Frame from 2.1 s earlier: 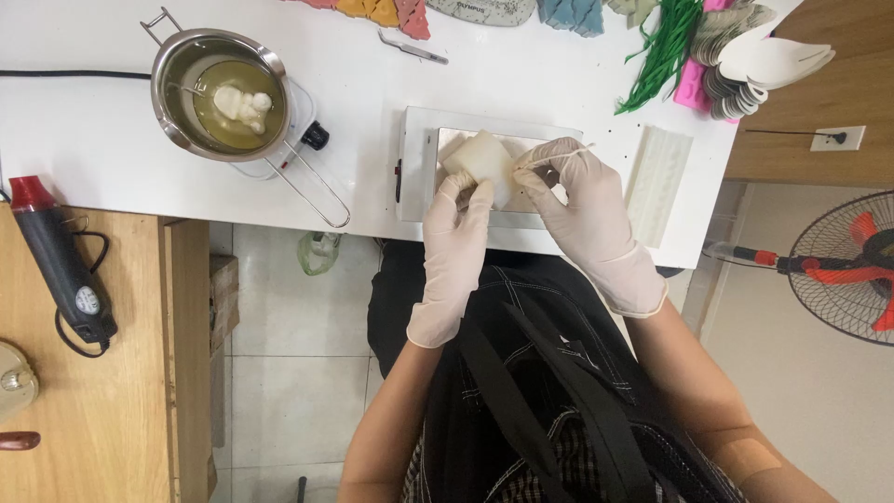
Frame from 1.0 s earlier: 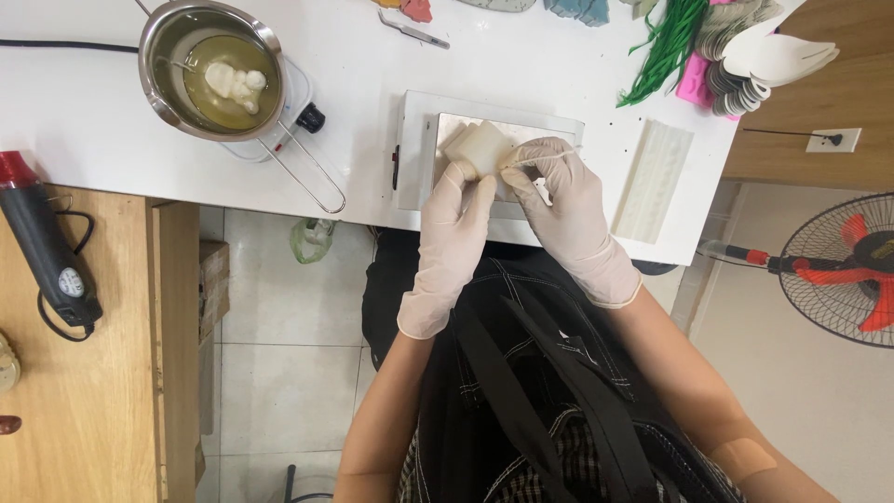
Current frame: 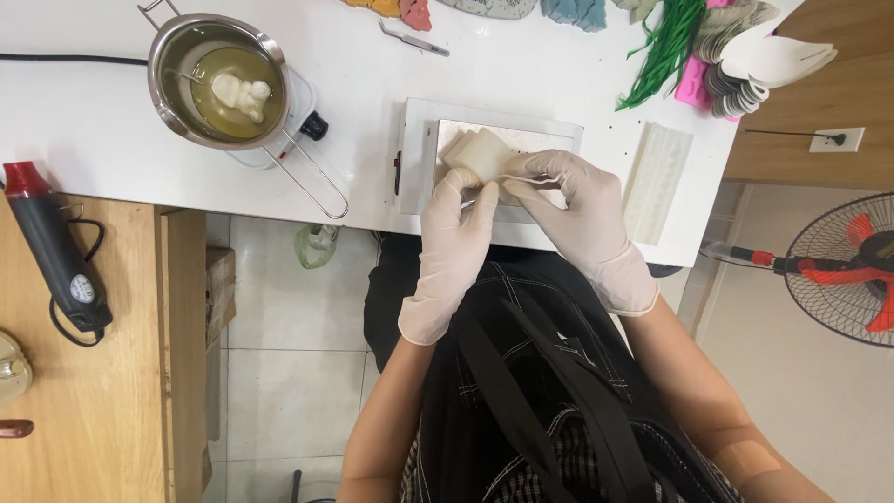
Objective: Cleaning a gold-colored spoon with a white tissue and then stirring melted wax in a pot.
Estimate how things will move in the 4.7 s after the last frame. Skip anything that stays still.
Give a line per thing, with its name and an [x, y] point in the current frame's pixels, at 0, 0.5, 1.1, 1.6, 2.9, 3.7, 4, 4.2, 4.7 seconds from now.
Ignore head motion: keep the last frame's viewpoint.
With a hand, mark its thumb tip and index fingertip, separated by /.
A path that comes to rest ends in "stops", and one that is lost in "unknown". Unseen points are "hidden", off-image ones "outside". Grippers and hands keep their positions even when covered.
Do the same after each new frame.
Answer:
translucent silicone mold: [479, 156] [480, 158] [476, 158] [478, 159] [497, 158] [495, 174] [485, 184] stops
thin white wick: [531, 179] [531, 171] [521, 166] [519, 163] [511, 155] [499, 173] [488, 173] [485, 170] [484, 179]
left hand: [493, 189]/[487, 182] [498, 191]/[489, 181] [492, 187]/[485, 181] [483, 190]/[483, 169] [506, 191]/[495, 185] [496, 196]/[471, 146] [505, 212]/[451, 144] [504, 216]/[453, 145] [509, 218]/[456, 144]
right hand: [510, 186]/[515, 168] [506, 179]/[522, 168] [507, 182]/[511, 167] [508, 180]/[514, 158] [524, 162]/[521, 138] [508, 199]/[519, 182] [482, 191]/[501, 176] [486, 194]/[486, 178] [491, 201]/[497, 188]

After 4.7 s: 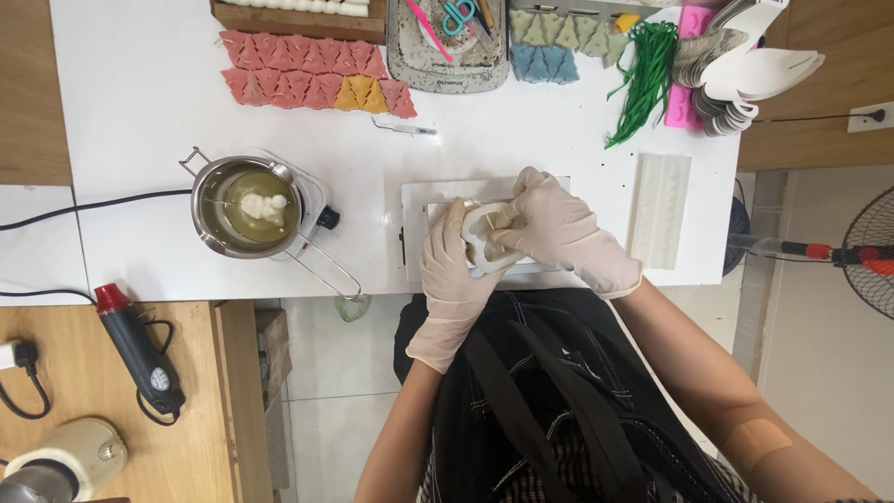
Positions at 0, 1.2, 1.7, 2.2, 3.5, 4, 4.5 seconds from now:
translucent silicone mold: [490, 235] [500, 227] [501, 221] [506, 218] [497, 217] [496, 222] [492, 234]
thin white wick: [490, 225] [496, 224] [501, 222] [508, 231] [502, 223] [496, 222] [493, 234]
left hand: [519, 258]/[458, 202] [474, 189]/[479, 178] [476, 189]/[482, 173] [486, 180]/[492, 171] [493, 216]/[491, 181] [488, 218]/[487, 185] [482, 231]/[476, 215]
right hand: [499, 245]/[503, 231] [499, 245]/[520, 239] [500, 238]/[516, 231] [508, 251]/[524, 246] [516, 259]/[517, 252] [509, 261]/[520, 242] [497, 259]/[515, 242]

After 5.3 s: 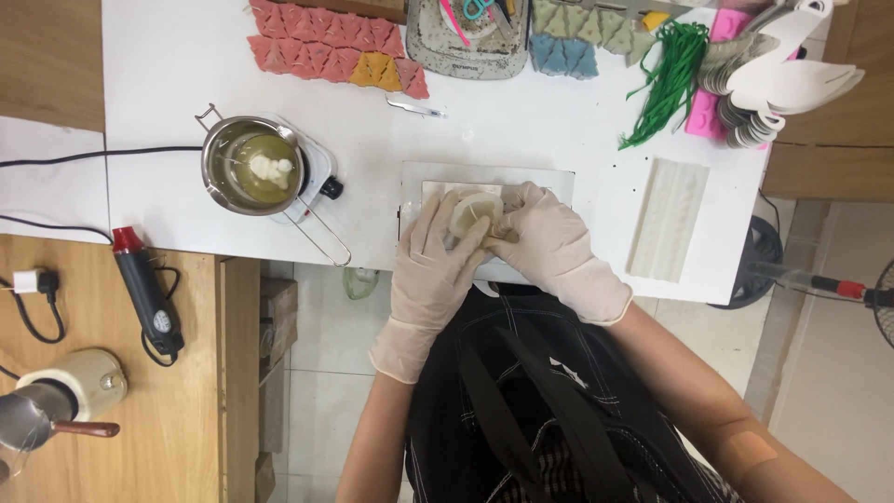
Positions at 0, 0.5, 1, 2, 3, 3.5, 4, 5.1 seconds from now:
translucent silicone mold: [476, 218] [479, 218] [477, 221] [481, 222] [524, 212] [530, 242] [530, 242] [533, 213]
thin white wick: [474, 215] [475, 216] [473, 222] [479, 225] [526, 214] [525, 224] hidden [533, 206]
left hand: [484, 252]/[483, 217] [480, 252]/[488, 220] [487, 267]/[491, 227] [480, 262]/[440, 217] [501, 255]/[484, 189] outside/[445, 479] outside [482, 360]/[461, 324]
right hand: [490, 247]/[501, 235] [496, 249]/[498, 223] [523, 251]/[526, 230] [501, 249]/[494, 167] [519, 258]/[547, 173] [632, 213]/[671, 161] [590, 245]/[592, 205] [525, 232]/[548, 224]

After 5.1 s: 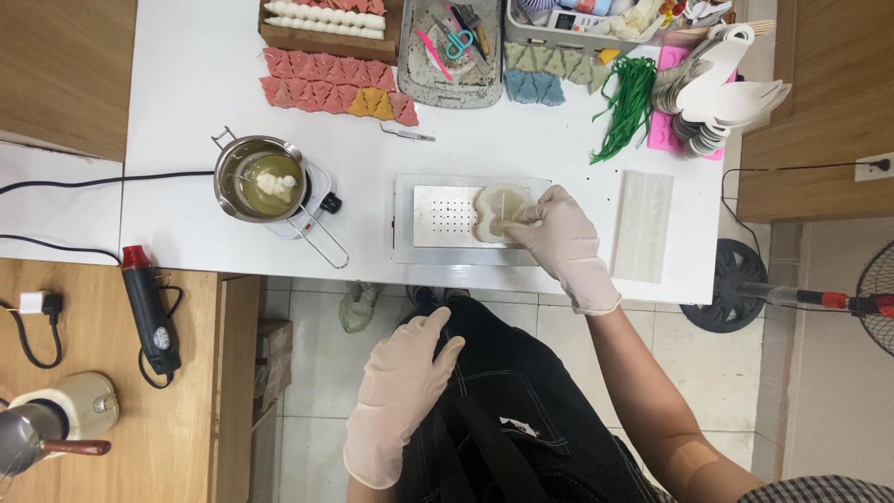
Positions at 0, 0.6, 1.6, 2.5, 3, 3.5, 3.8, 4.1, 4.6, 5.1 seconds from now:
translucent silicone mold: [503, 212] [507, 212] [532, 216] stops
thin white wick: [503, 207] [507, 207] [531, 222] stops
steel melting pot with wire handle: [261, 179] [261, 179] [261, 179] [235, 167] [259, 166] [273, 173] [303, 180] stops
gold-colored spoon: hidden hidden hidden hidden hidden hidden outside outside [72, 425] outside
left hand: [459, 341]/[440, 311] [450, 337]/[427, 308] [385, 337]/[365, 319] [285, 240]/[321, 258] [288, 242]/[319, 265] [300, 246]/[335, 257] [268, 277]/[301, 271] [66, 407]/[95, 356] [114, 387]/[132, 369] [37, 429]/[29, 431]
right hand: [498, 231]/[519, 227] [502, 231]/[521, 226] [542, 202]/[556, 195] [313, 139]/[324, 118] [358, 223]/[370, 213] [332, 231]/[328, 215] [334, 235]/[325, 216] [352, 240]/[350, 219] [353, 256]/[348, 236] [339, 278]/[330, 259]

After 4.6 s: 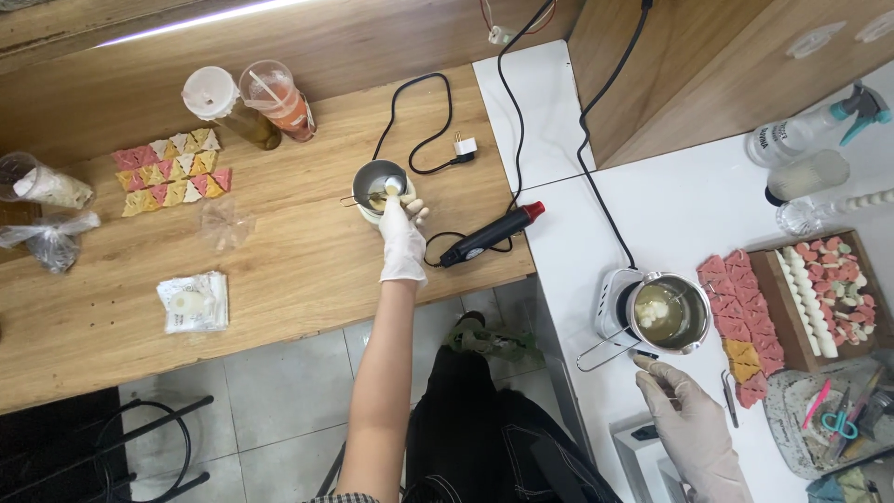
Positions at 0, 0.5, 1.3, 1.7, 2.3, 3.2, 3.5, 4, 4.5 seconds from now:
gold-colored spoon: [387, 197] [397, 189] [470, 239] [548, 233] [793, 332] [812, 441] [776, 433] [808, 452] outside
left hand: [390, 191]/[407, 197] [382, 178]/[383, 176] [418, 265]/[411, 235] [486, 277]/[483, 272] [627, 316]/[646, 328] [667, 397]/[662, 400] [644, 406]/[647, 407] [667, 422]/[670, 426] [719, 446]/[723, 449]
right hand: [642, 383]/[645, 363] [622, 382]/[623, 359] [594, 380]/[595, 356] [579, 378]/[579, 354] [748, 476]/[753, 451] outside outside outside outside

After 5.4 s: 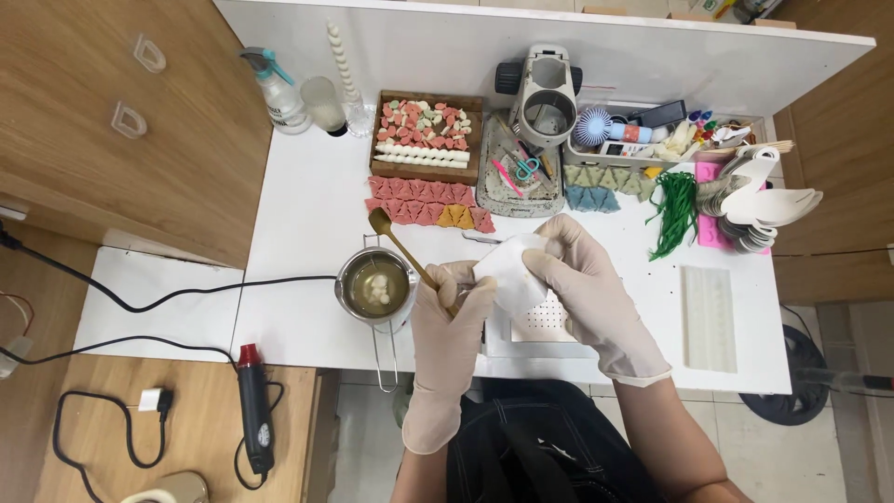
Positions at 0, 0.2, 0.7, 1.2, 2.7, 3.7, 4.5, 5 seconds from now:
gold-colored spoon: [405, 251] [429, 254] [477, 244] [481, 264] [486, 247] [487, 261] stops
white tissue: [511, 272] [534, 248] [474, 243] [483, 235] [497, 242] [508, 231] [502, 219] [495, 220]
left hand: [486, 287]/[456, 299] [461, 288]/[458, 298] [471, 302]/[463, 278] [485, 293]/[486, 283] [474, 286]/[485, 289] [481, 292]/[484, 299] [468, 304]/[486, 314] [476, 303]/[487, 312]
right hand: [531, 258]/[537, 250] [550, 243]/[555, 233] [554, 241]/[512, 240] [492, 224]/[478, 220] [508, 245]/[497, 236] [506, 231]/[499, 218] [513, 215]/[506, 196] [546, 206]/[504, 200]

